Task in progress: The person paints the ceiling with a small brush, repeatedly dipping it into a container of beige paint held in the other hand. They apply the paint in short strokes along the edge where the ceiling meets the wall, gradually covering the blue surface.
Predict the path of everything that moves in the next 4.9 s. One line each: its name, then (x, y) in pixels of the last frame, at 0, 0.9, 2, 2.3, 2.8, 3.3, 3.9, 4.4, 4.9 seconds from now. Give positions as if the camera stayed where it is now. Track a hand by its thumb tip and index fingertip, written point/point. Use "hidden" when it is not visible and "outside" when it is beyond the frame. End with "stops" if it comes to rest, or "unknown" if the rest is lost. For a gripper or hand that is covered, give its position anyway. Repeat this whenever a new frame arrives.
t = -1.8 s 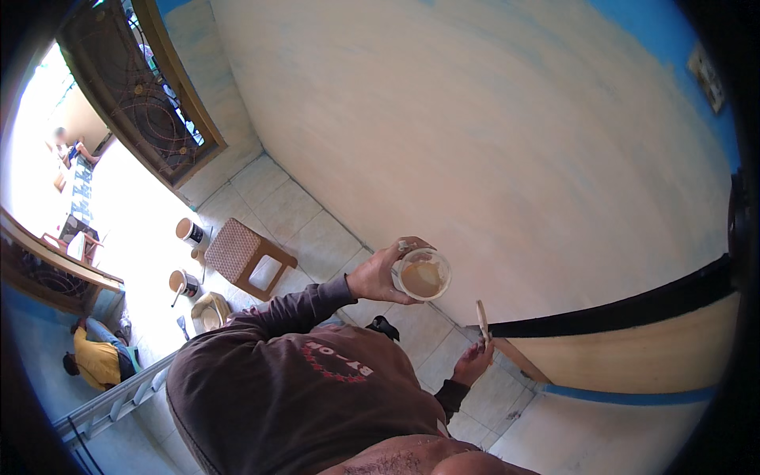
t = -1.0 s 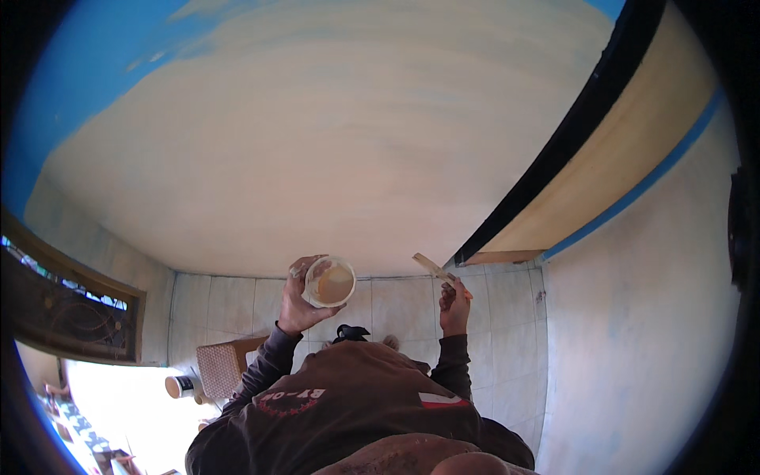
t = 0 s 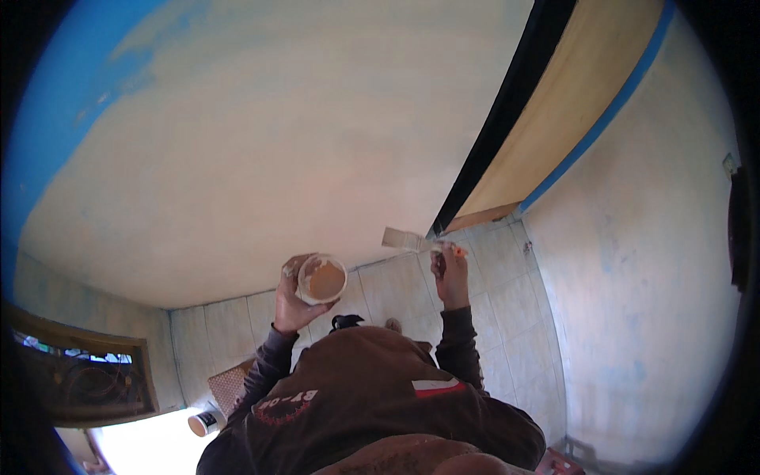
clear plastic cup of beige paint: (322, 279) (333, 282) (334, 281) (335, 280) (333, 276) (331, 279) (334, 276) (336, 268) (336, 265)
small paintbrush with orange-tipped handle: (422, 243) (344, 266) (344, 265) (346, 265) (366, 252) (382, 249) (392, 254) (388, 251) (387, 248)
left hand: (337, 298)/(309, 256) (345, 304)/(312, 253) (345, 303)/(313, 249) (347, 305)/(319, 251) (346, 298)/(311, 248) (346, 299)/(309, 249) (347, 289)/(316, 240) (348, 279)/(321, 234) (348, 275)/(322, 230)
right hand: (448, 242)/(441, 245) (336, 261)/(345, 257) (334, 263)/(343, 258) (337, 264)/(345, 259) (379, 228)/(376, 235) (403, 225)/(398, 237) (417, 241)/(411, 246) (411, 245)/(406, 249) (409, 242)/(404, 245)

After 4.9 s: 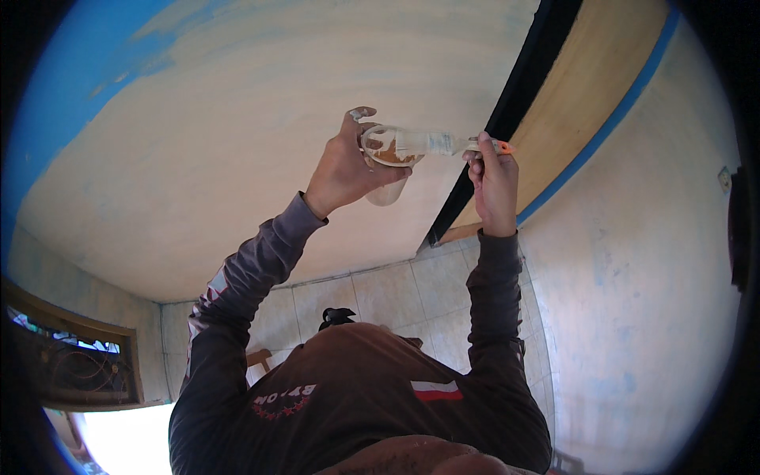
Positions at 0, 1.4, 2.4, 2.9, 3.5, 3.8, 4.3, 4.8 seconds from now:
small paintbrush with orange-tipped handle: (454, 145) (462, 140) (460, 132) (462, 138) (469, 136) (468, 134) (467, 134) (476, 131)
left hand: (405, 172)/(375, 112) (414, 166)/(378, 105) (417, 163)/(379, 95) (415, 165)/(382, 100) (416, 164)/(380, 94) (414, 161)/(380, 93) (418, 162)/(381, 91) (421, 154)/(382, 85)
right hand: (484, 135)/(475, 143) (492, 128)/(482, 137) (500, 127)/(492, 137) (510, 131)/(478, 136) (517, 138)/(485, 132) (506, 138)/(483, 136) (510, 134)/(488, 139) (520, 131)/(501, 138)

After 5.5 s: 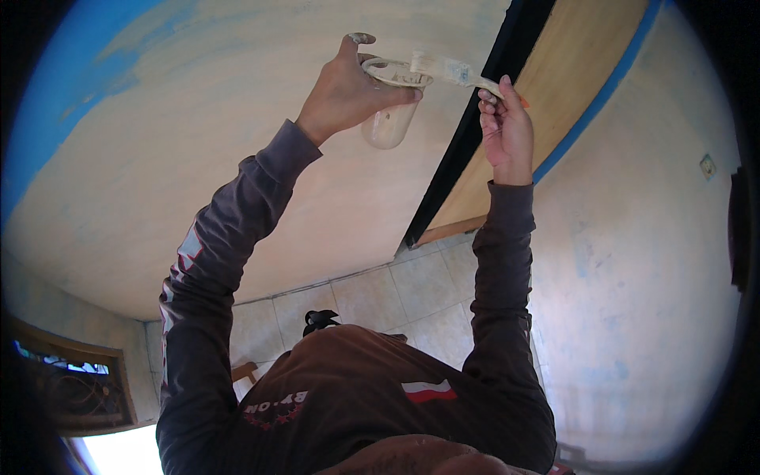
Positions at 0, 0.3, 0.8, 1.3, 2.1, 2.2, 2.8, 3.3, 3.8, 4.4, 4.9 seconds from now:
clear plastic cup of beige paint: (392, 101) (382, 101) (381, 96) (379, 96) (356, 98) (353, 99) (356, 87) (355, 83) (354, 77) stops
small paintbrush with orange-tipped handle: (469, 78) (466, 71) (455, 71) (470, 50) outside outside outside outside outside outside outside
left hand: (415, 100)/(364, 43) (404, 97)/(358, 43) (403, 90)/(358, 37) (399, 91)/(352, 42) (375, 94)/(333, 46) (371, 93)/(328, 46) (374, 78)/(327, 38) (372, 72)/(323, 35) (370, 68)/(322, 30) (373, 67)/(325, 30) (368, 65)/(318, 31)
right hand: (506, 78)/(495, 87) (504, 71)/(493, 80) (489, 69)/(478, 76) (505, 57)/(496, 61) outside outside outside outside outside outside outside

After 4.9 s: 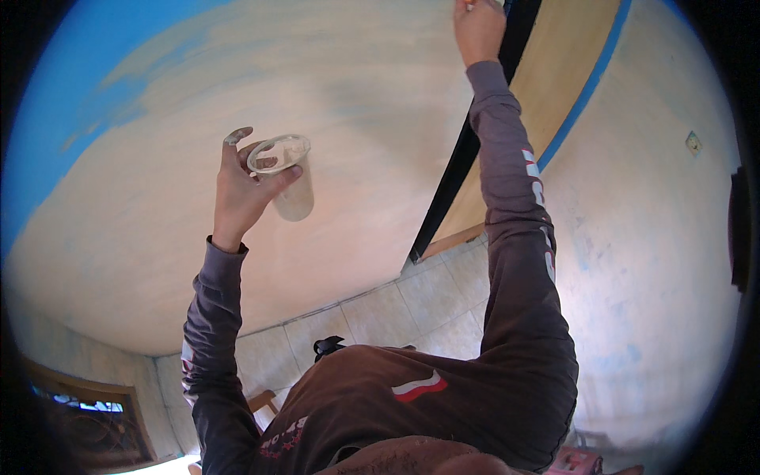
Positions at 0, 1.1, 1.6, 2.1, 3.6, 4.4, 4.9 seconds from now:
clear plastic cup of beige paint: (286, 176) (283, 171) (282, 170) (279, 169) (276, 161) (276, 160) (270, 155)
left hand: (295, 168)/(250, 131) (291, 162)/(247, 128) (288, 162)/(246, 127) (286, 160)/(241, 129) (284, 153)/(237, 121) (285, 152)/(236, 119) (278, 149)/(230, 117)

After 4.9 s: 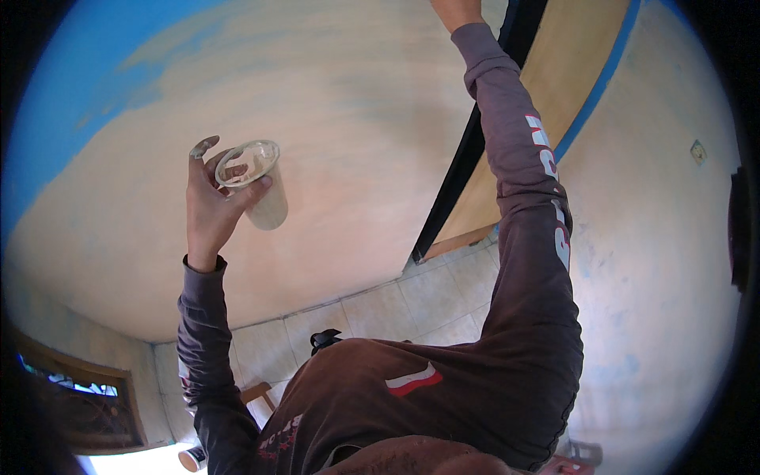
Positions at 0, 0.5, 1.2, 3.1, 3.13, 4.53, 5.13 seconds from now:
clear plastic cup of beige paint: (258, 183) (258, 181) (257, 182) (239, 180) stops
left hand: (264, 178)/(218, 140) (264, 177)/(216, 139) (262, 178)/(215, 136) (244, 178)/(197, 138) stops

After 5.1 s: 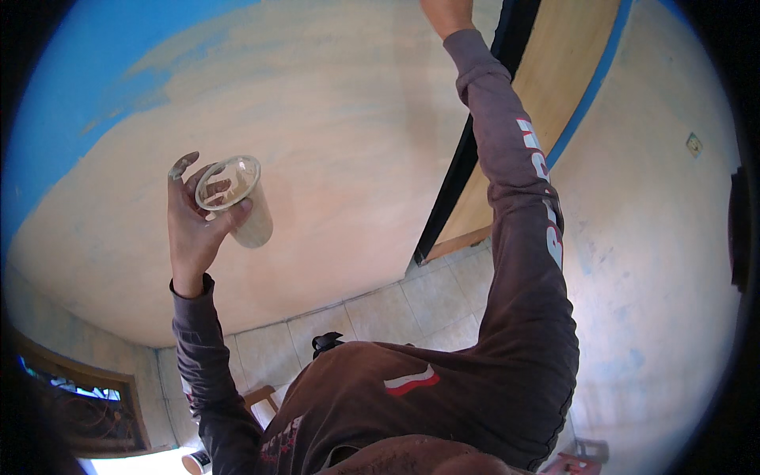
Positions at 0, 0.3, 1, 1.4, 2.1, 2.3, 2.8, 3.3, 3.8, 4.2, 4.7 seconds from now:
clear plastic cup of beige paint: (240, 199) (238, 200) (236, 199) (240, 201) (243, 203) (243, 203) (245, 208) (258, 260) (269, 257) (271, 263) (267, 257)
small paintbrush with orange-tipped handle: hidden hidden hidden (481, 2) (466, 3) (481, 8) (500, 59) (275, 234) (259, 238) (264, 240) (297, 225)
left hand: (245, 200)/(197, 156) (244, 202)/(195, 157) (240, 201)/(191, 157) (251, 207)/(201, 155) (254, 213)/(204, 156) (253, 213)/(204, 157) (264, 226)/(212, 164) (274, 282)/(232, 233) (281, 283)/(247, 230) (283, 290)/(245, 233) (284, 282)/(240, 227)
right hand: outside outside outside outside/(483, 2) outside/(449, 11) (484, 1)/(484, 22) (515, 64)/(506, 62) (273, 226)/(277, 224) (253, 248)/(258, 240) (257, 246)/(263, 239) (303, 196)/(303, 209)

